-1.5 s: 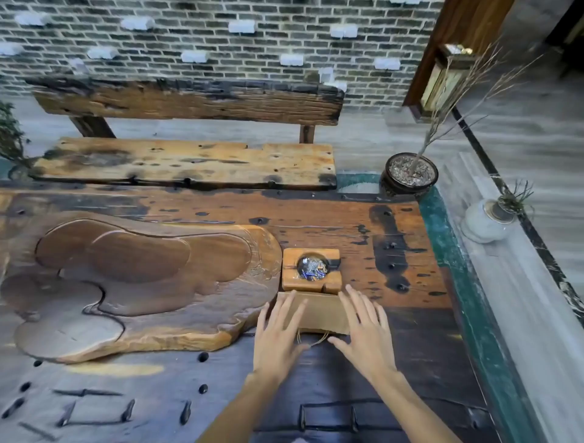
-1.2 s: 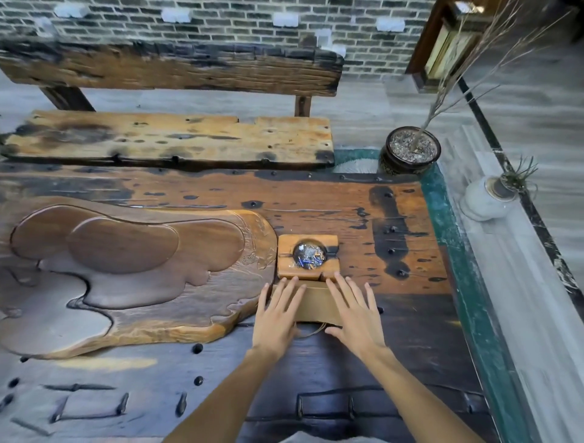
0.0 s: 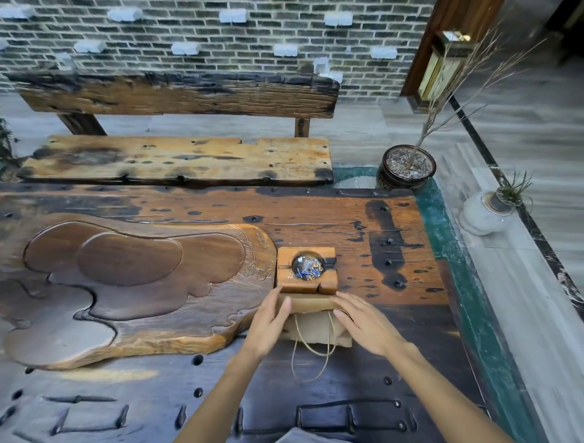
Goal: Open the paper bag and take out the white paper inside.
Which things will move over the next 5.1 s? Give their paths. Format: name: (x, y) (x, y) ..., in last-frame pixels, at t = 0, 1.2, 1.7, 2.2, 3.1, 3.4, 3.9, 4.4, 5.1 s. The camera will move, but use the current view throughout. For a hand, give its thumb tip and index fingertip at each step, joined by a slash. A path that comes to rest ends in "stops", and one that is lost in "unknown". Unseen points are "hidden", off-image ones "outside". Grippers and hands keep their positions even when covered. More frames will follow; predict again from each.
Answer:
brown paper bag: (313, 321) (322, 355) (320, 350) (318, 346) (321, 356) (317, 358) (328, 355) (330, 345) (332, 347)
left hand: (290, 298)/(283, 284) (289, 322)/(267, 307) (264, 350)/(259, 304) (275, 334)/(266, 303) (281, 327)/(275, 300) (281, 328)/(276, 301) (276, 329)/(278, 302) (267, 331)/(270, 308) (275, 346)/(279, 324)
right hand: (337, 310)/(332, 296) (344, 315)/(332, 300) (346, 314)/(334, 305) (343, 312)/(330, 306) (365, 382)/(359, 384) (329, 364)/(311, 341) (350, 348)/(338, 332) (358, 369)/(346, 336) (364, 359)/(327, 318)

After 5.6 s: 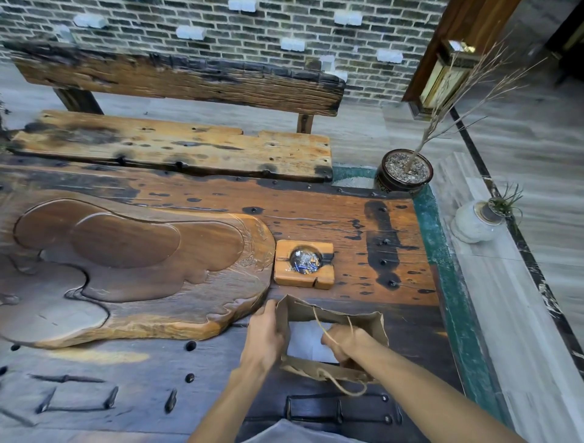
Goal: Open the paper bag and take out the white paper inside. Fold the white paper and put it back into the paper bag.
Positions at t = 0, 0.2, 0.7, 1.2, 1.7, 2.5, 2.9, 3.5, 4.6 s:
brown paper bag: (328, 342) (330, 341) (332, 346) (330, 340) (331, 355) stops
white paper sheet: (310, 342) (308, 338) (304, 334) (313, 337) (379, 394) outside outside outside (395, 401)
left hand: (276, 331)/(281, 316) (275, 329)/(281, 312) (280, 329)/(281, 310) (282, 334)/(283, 312) (340, 346)/(338, 295) (337, 328)/(343, 314) (321, 286)/(331, 285) (327, 292)/(332, 282) (300, 278)/(311, 273)
right hand: (344, 359)/(339, 347) (341, 354)/(332, 340) (333, 348)/(323, 336) (336, 338)/(334, 341) (362, 329)/(364, 338) (341, 294)/(350, 296) (356, 253)/(358, 233) (339, 300)/(337, 280) (369, 283)/(360, 268)

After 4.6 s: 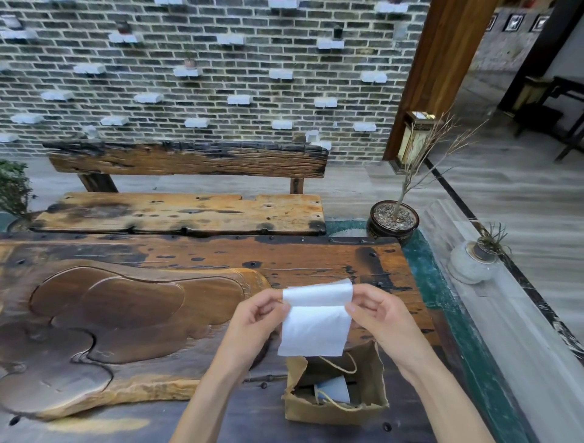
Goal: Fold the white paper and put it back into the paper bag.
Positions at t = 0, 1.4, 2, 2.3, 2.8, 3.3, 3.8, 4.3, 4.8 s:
white paper sheet: (315, 319) (325, 362) (317, 352) (314, 352) (305, 368) (308, 337) (309, 341) (317, 348) (360, 367)
left hand: (288, 305)/(297, 300) (306, 328)/(311, 335) (296, 315)/(303, 332) (290, 308)/(299, 327) (318, 318)/(312, 330) (297, 308)/(312, 311) (295, 308)/(300, 325) (300, 311)/(302, 336) (293, 342)/(296, 361)
right hand: (346, 305)/(337, 293) (342, 320)/(338, 314) (331, 316)/(323, 329) (335, 310)/(328, 324) (314, 331)/(314, 336) (323, 319)/(324, 326) (321, 305)/(315, 322) (322, 326)/(309, 326) (364, 352)/(345, 339)

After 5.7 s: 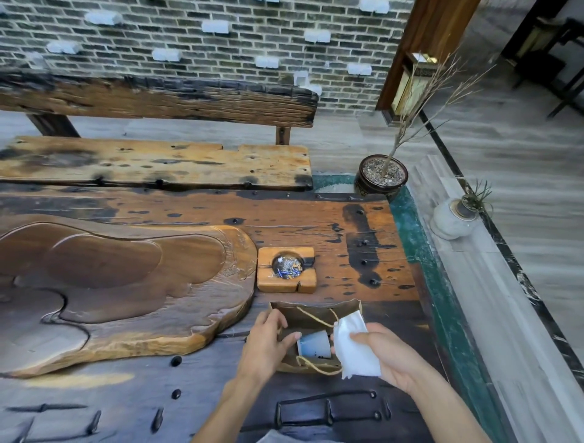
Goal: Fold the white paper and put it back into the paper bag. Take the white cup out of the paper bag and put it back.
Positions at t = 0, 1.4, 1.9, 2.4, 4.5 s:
white paper sheet: (356, 346) (284, 340) (282, 345) (296, 340) (296, 340)
white and blue paper cup: (314, 345) hidden hidden (321, 361) (324, 345)
left hand: (300, 334)/(286, 330) (262, 333)/(257, 321) (261, 334)/(259, 319) (263, 334)/(261, 321) (265, 330)/(267, 313)
right hand: (352, 338)/(345, 336) (286, 330)/(278, 335) (284, 331)/(289, 330) (302, 342)/(302, 339) (329, 347)/(331, 347)

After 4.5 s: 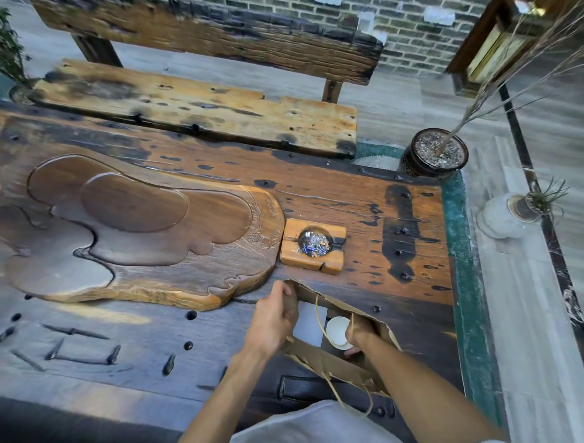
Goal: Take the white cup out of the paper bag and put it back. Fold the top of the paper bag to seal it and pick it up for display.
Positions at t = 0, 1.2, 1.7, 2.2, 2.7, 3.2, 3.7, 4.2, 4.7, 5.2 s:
brown paper bag: (339, 340) (355, 339) (346, 334) (334, 341) (328, 333) (324, 331) stops
white and blue paper cup: (340, 332) (352, 338) (352, 338) hidden hidden hidden hidden hidden hidden hidden
left hand: (283, 313)/(288, 295) (297, 279)/(294, 287) (304, 283)/(317, 311) (297, 328)/(304, 320) (319, 323)/(321, 320) (310, 321)/(322, 319) (308, 327)/(312, 331) (302, 324)/(304, 328) (292, 325)/(286, 329) (292, 312)/(288, 318)
right hand: (345, 336)/(347, 337) (466, 298)/(434, 304) (395, 301)/(378, 323) (378, 350)/(373, 333) (339, 332)/(341, 321) (345, 326)/(333, 323) (349, 325)/(348, 328) (350, 328)/(353, 325) (357, 337)/(355, 332) (362, 326)/(373, 338)

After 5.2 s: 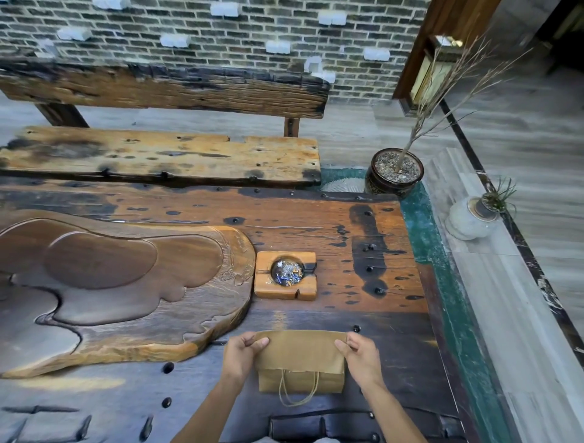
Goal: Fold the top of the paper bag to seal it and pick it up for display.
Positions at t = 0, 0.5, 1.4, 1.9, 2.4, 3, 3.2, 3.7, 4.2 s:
brown paper bag: (301, 362) (310, 277) outside hidden hidden hidden hidden hidden outside
left hand: (268, 346)/(264, 353) (270, 255)/(266, 256) outside unknown
right hand: (339, 348)/(349, 359) (358, 249)/(357, 258) outside outside unknown

